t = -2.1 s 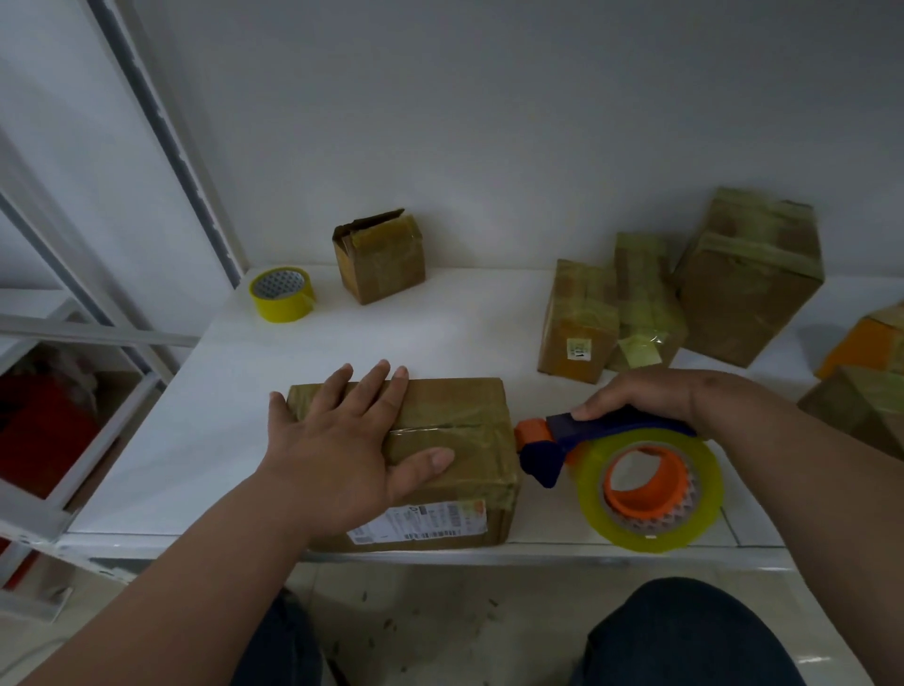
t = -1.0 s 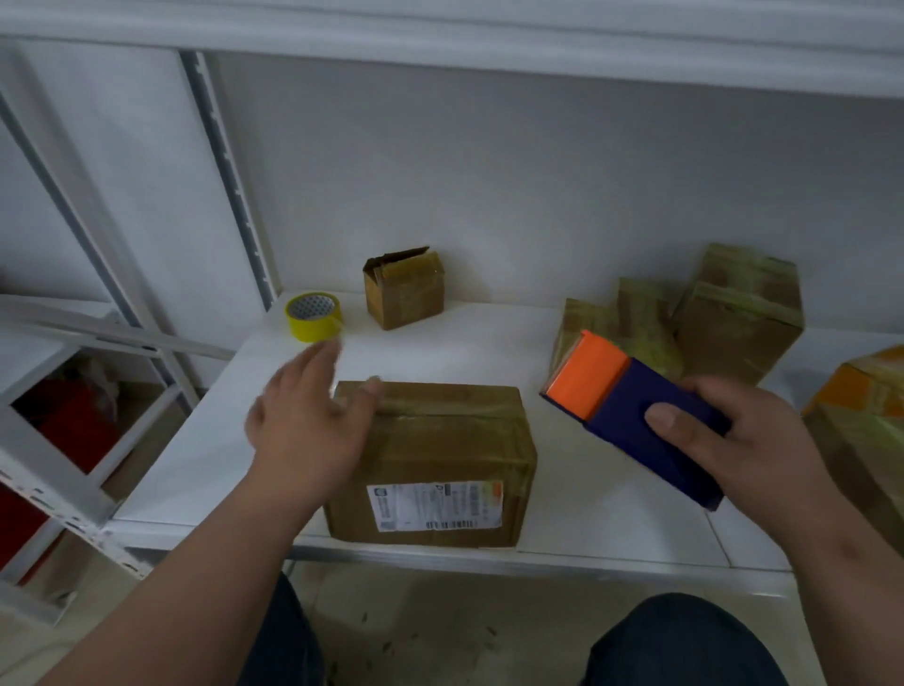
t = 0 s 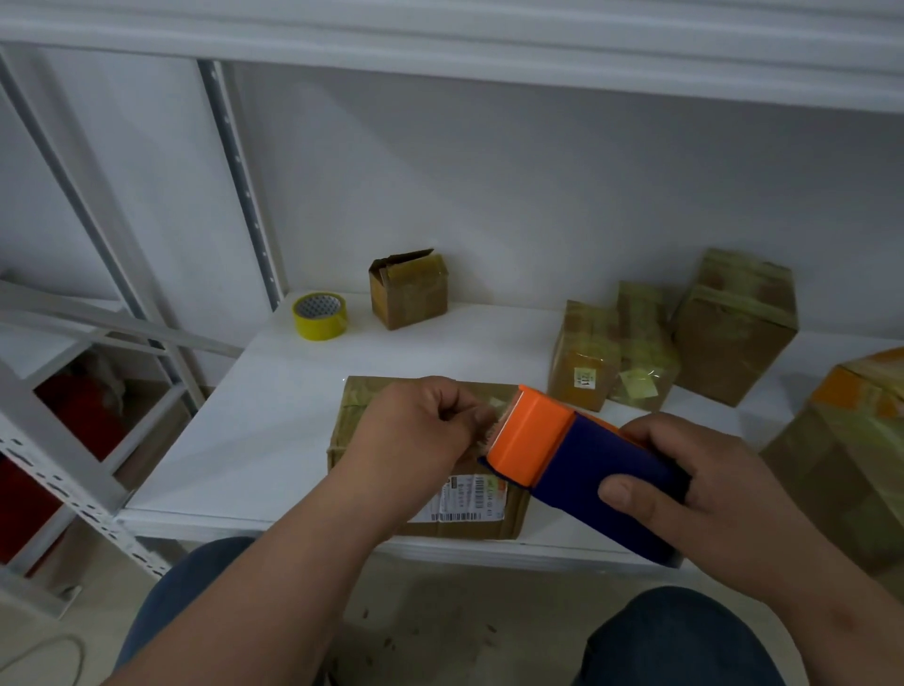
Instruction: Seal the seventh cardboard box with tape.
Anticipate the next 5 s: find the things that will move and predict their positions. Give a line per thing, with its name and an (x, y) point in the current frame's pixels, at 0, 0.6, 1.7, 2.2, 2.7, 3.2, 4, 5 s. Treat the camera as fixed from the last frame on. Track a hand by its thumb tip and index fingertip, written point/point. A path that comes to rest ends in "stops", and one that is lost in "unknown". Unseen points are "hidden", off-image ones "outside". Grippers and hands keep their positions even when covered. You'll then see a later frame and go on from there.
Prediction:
blue and orange tape dispenser: (586, 470) (604, 442) (560, 444) (537, 463) (549, 472) (605, 460) (597, 424) (555, 458)
long cardboard box with shipping label: (428, 455) (431, 454) (426, 426) stops
left hand: (484, 406)/(494, 424) (442, 381)/(425, 339) (498, 384)/(490, 404) (432, 419)/(457, 392) (448, 430)/(461, 407) (363, 386)/(377, 374) (342, 419)/(355, 405) (364, 429)/(355, 413)
right hand: (612, 480)/(603, 456) (617, 438)/(616, 427) (589, 431)/(571, 410) (571, 465)/(545, 421) (574, 479)/(559, 452) (629, 453)/(597, 443) (579, 385)/(602, 419) (543, 443)/(546, 456)

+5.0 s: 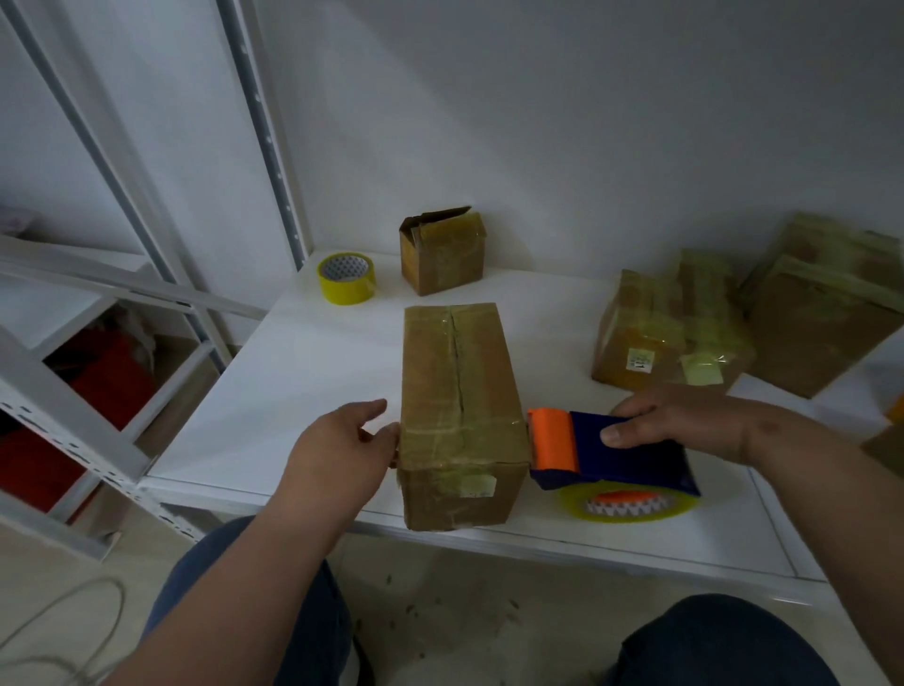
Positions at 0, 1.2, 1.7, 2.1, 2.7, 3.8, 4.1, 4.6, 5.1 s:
blue and orange tape dispenser: (614, 460) (649, 462) (616, 459) (630, 472) (662, 505) (689, 504) (750, 485) (678, 454) (603, 465)
left hand: (393, 412)/(383, 391) (498, 434)/(464, 358) (501, 436)/(465, 356) (487, 410)/(451, 334) (576, 409)/(575, 447) (446, 393)/(459, 414) (361, 361)/(372, 377) (384, 405)/(387, 419) (380, 433)/(397, 416)
right hand: (605, 445)/(600, 452) (632, 431)/(642, 459) (563, 424)/(603, 441) (586, 430)/(624, 459) (723, 496)/(665, 473) (751, 541)/(672, 459) (800, 478)/(727, 460) (646, 414)/(669, 448) (570, 433)/(588, 457)

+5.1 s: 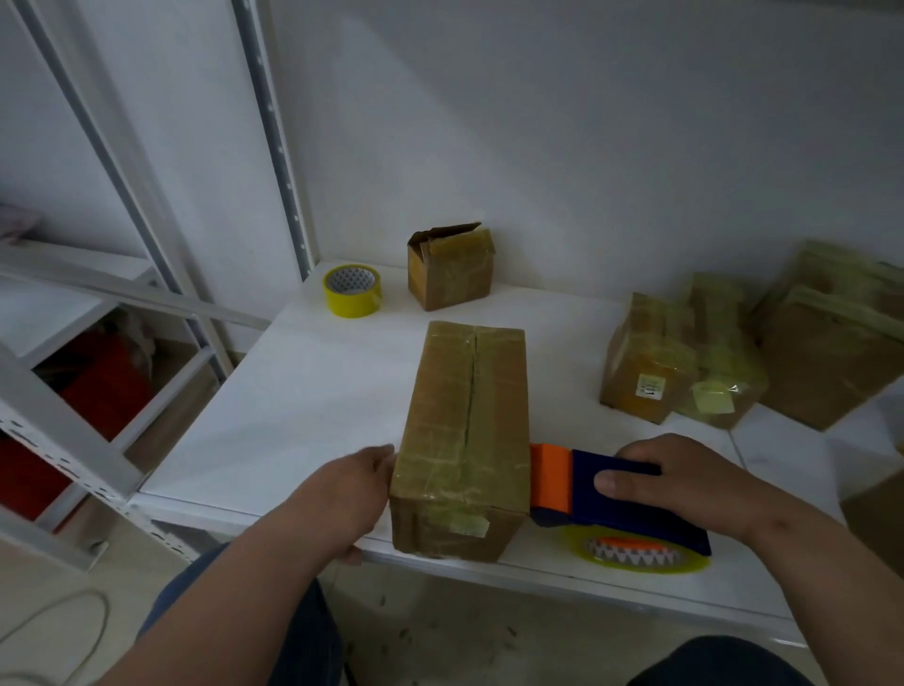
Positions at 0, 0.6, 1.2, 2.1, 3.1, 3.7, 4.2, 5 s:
blue and orange tape dispenser: (619, 502) (625, 498) (630, 545) (743, 480) (698, 574) (653, 597) (775, 582) (632, 524)
long cardboard box with shipping label: (463, 440) (463, 440) (463, 440) (474, 458) (465, 429) stops
left hand: (385, 458)/(403, 440) (508, 480)/(463, 374) (507, 484)/(460, 377) (418, 412)/(454, 386) (591, 448)/(597, 448) (511, 426)/(517, 454) (325, 318)/(328, 337) (399, 417)/(397, 445)
right hand: (586, 468)/(601, 491) (586, 454)/(618, 485) (578, 491)/(599, 512) (747, 435)/(752, 484) (779, 586)/(712, 524) (755, 666)/(659, 561) (880, 621)/(753, 539) (613, 492)/(631, 521)

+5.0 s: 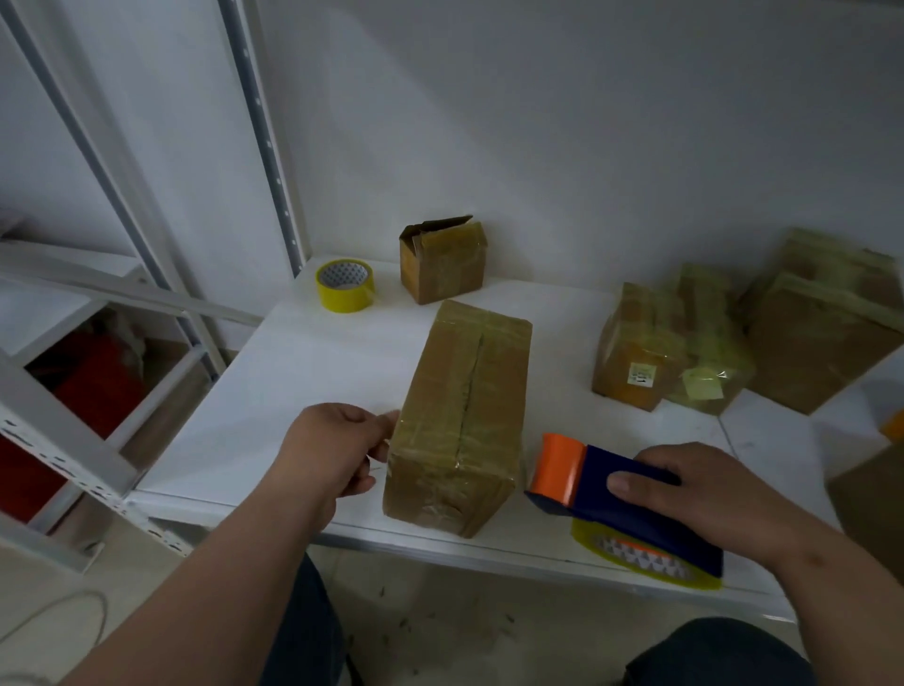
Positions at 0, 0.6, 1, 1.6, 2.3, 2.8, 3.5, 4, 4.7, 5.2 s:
blue and orange tape dispenser: (624, 506) (580, 491) (594, 513) (592, 515) (625, 506) (646, 507) (612, 548) (688, 523) (643, 437) (606, 468)
left hand: (395, 409)/(394, 436) (478, 428)/(446, 355) (484, 426)/(452, 357) (485, 425)/(454, 361) (464, 399)/(436, 340) (513, 368)/(513, 365) (494, 427)/(514, 466) (307, 306)/(328, 324) (330, 382)/(342, 393) (382, 449)/(364, 387)
right hand: (605, 475)/(624, 504) (556, 456)/(572, 485) (557, 468)/(564, 493) (558, 463)/(590, 503) (606, 459)/(619, 497) (688, 496)/(666, 514) (643, 572)/(616, 518) (741, 526)/(676, 491) (614, 400)/(642, 433) (577, 433)/(595, 459)

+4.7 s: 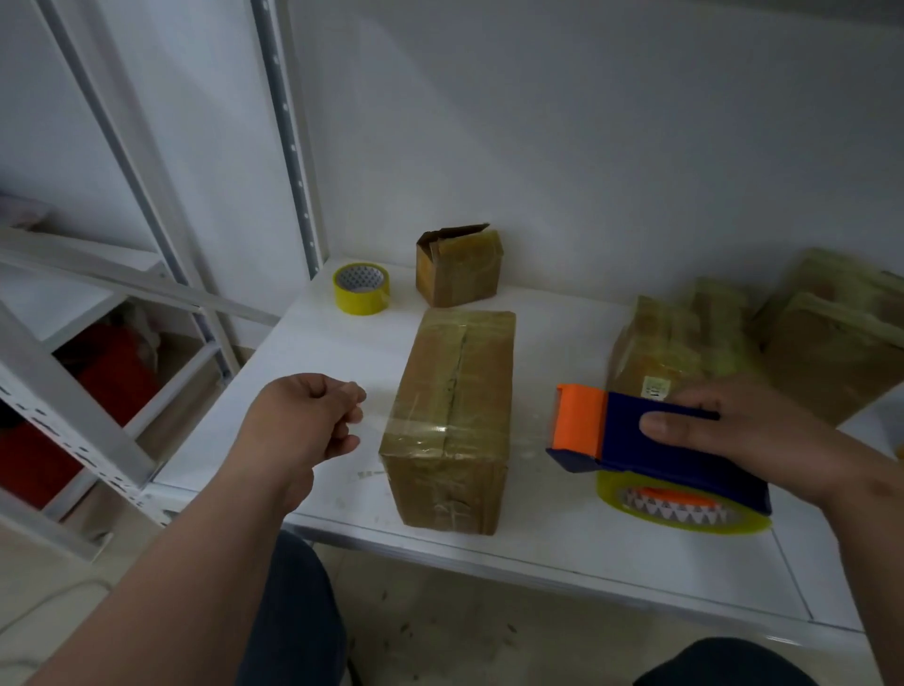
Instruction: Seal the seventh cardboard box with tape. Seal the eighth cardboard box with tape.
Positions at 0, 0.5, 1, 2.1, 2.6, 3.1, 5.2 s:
blue and orange tape dispenser: (661, 453) (621, 482) (619, 487) (658, 491) (662, 495) (704, 402) (653, 309)
long cardboard box with shipping label: (451, 421) (451, 421) (451, 421) (451, 421) (502, 417) (571, 359) (583, 317)
left hand: (349, 385)/(360, 396) (396, 453)/(380, 391) (498, 429)/(466, 360) (528, 469)/(495, 363) (523, 466)/(533, 385) (562, 414)/(589, 339) (458, 287)/(460, 275)
right hand: (635, 415)/(659, 448) (592, 446)/(609, 473) (589, 442)/(605, 472) (643, 449)/(663, 491) (668, 452)/(683, 511) (728, 374)/(723, 421) (664, 299)/(677, 335)

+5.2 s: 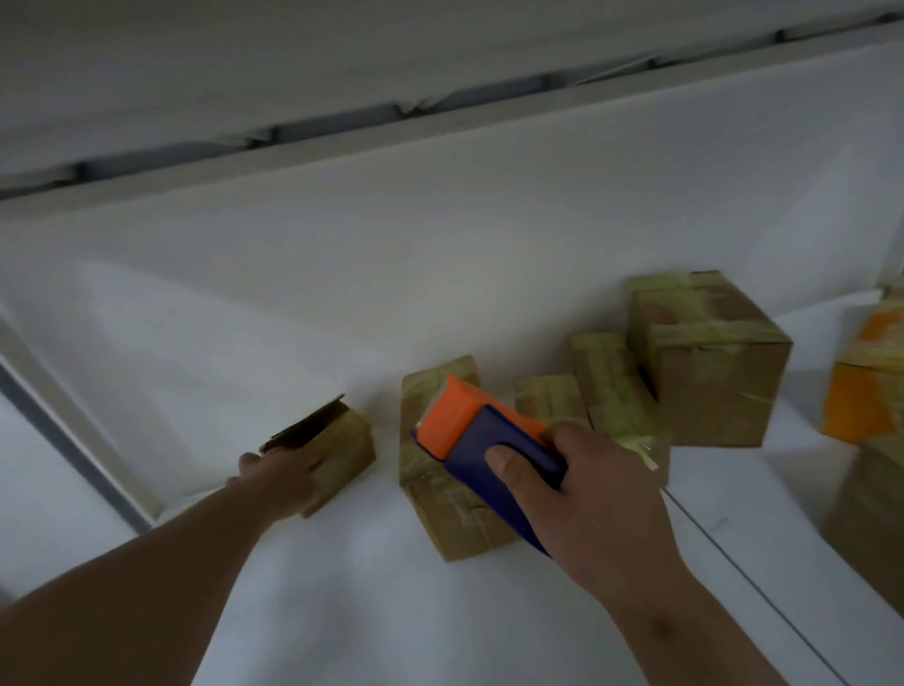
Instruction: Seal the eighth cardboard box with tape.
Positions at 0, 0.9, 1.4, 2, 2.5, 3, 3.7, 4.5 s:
blue and orange tape dispenser: (492, 460) (473, 535) outside outside outside hidden outside outside
small cardboard box with loose flaps: (322, 455) outside outside outside stops
left hand: (312, 485)/(317, 463) outside outside outside outside outside outside outside
right hand: (494, 447)/(537, 473) (469, 520)/(517, 533) outside outside unknown

